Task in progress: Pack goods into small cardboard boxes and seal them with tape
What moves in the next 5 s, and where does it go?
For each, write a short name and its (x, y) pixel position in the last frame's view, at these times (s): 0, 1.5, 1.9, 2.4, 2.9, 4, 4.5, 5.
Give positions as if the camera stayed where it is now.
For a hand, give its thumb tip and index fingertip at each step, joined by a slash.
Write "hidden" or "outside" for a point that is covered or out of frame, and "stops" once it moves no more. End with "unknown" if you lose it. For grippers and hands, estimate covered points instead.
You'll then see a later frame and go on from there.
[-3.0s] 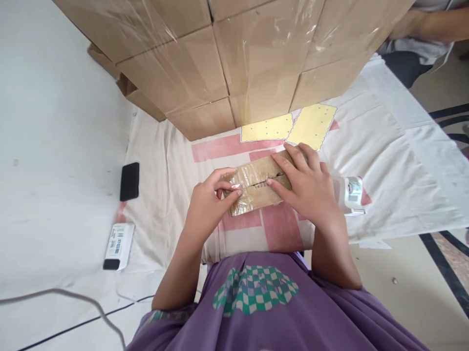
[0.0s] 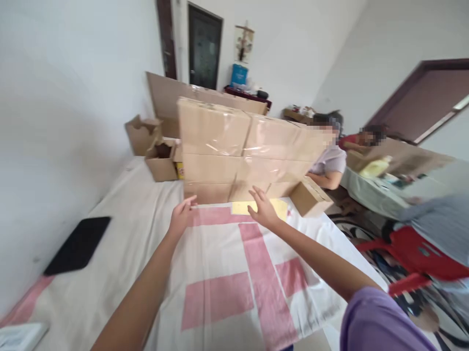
small cardboard box with torn flap: (163, 161) (158, 158) (150, 157) (133, 155) (133, 155) (128, 159) (126, 157) (120, 140)
yellow product carton: (180, 169) (180, 169) (152, 151) (148, 149) hidden (150, 152) (147, 158) (151, 146)
left hand: (190, 202)/(193, 198) (154, 171)/(150, 166) (148, 169)/(145, 165) (156, 173)/(145, 162) (160, 176)/(154, 163) (146, 174)/(111, 171) (146, 173)/(110, 170) (141, 176)/(88, 163)

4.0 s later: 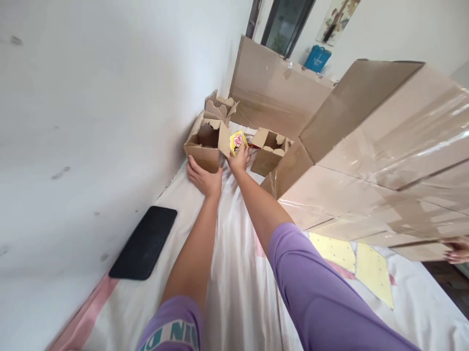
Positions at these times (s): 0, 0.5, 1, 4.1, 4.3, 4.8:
small cardboard box with torn flap: (207, 144) (207, 142) (219, 123) outside outside outside
yellow product carton: (237, 143) (232, 150) (281, 146) outside outside hidden
left hand: (220, 166)/(190, 155) (221, 166)/(189, 154) (230, 178)/(181, 147) unknown
right hand: (228, 154)/(242, 142) (228, 162)/(239, 149) (244, 188)/(248, 159) outside outside outside

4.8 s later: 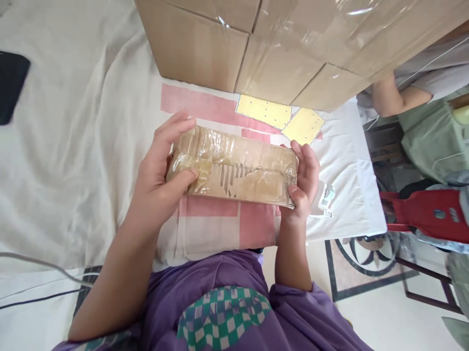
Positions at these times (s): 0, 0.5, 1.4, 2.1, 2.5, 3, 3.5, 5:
small cardboard box with torn flap: (234, 168) (233, 169) (212, 172) stops
left hand: (202, 170)/(196, 122) (194, 174)/(191, 135) (316, 218)/(341, 208) (318, 217)/(340, 192) (319, 217)/(339, 190) stops
right hand: (290, 188)/(306, 142) (309, 190)/(313, 148) (344, 211)/(332, 208) (333, 201)/(329, 210) (336, 202)/(333, 212) (337, 216)/(332, 226) (336, 224)/(334, 238) (343, 238)/(333, 241)

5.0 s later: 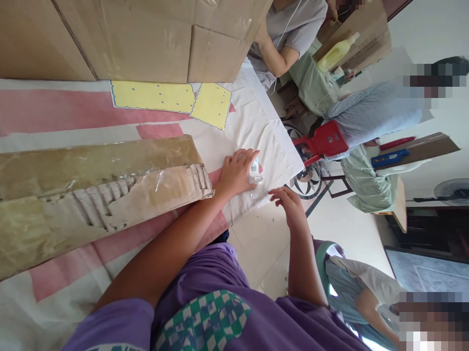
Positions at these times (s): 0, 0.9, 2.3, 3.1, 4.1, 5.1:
strip of clear tape: (264, 197) (258, 190) (258, 190) (257, 190) (273, 198) hidden
right hand: (274, 189)/(270, 195) (259, 185)/(261, 190) (257, 189)/(260, 197) (251, 192)/(260, 198) (274, 206)/(271, 201) (212, 235)/(209, 235)

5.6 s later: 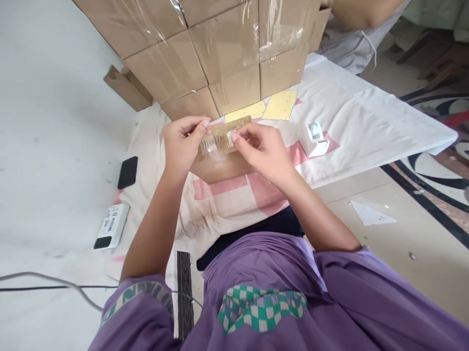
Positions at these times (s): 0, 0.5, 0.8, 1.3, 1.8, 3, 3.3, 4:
strip of clear tape: (220, 135) (211, 145) (214, 144) (216, 140) (214, 139) (222, 126) (225, 129) (223, 130)
left hand: (210, 120)/(211, 123) (210, 124)/(211, 125) (214, 129)/(214, 130) (214, 120)/(213, 121) (214, 125)/(213, 124) (215, 119)/(216, 123) (220, 121)/(220, 124) (216, 121)/(215, 122)
right hand: (225, 137)/(234, 147) (214, 159)/(220, 167) (214, 158)/(222, 168) (220, 153)/(223, 167) (210, 162)/(212, 165) (236, 133)/(227, 120) (239, 133)/(225, 120) (235, 131)/(221, 117)

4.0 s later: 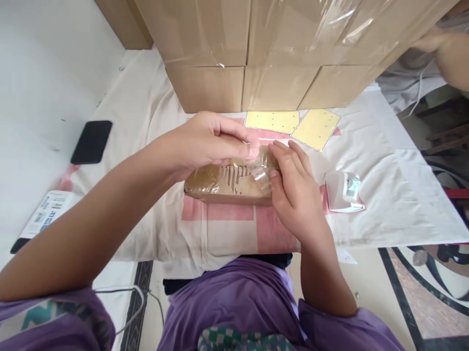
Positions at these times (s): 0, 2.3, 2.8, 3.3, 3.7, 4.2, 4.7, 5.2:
strip of clear tape: (260, 168) (244, 165) (260, 167) (244, 175) (239, 172) (241, 174) (244, 175) (248, 174)
right hand: (276, 173)/(263, 143) (245, 217)/(237, 226) (253, 192)/(258, 199) (236, 205)/(240, 205) (232, 199)/(238, 201) (232, 200)/(239, 197) (243, 199)/(244, 188) (244, 189)/(265, 154)

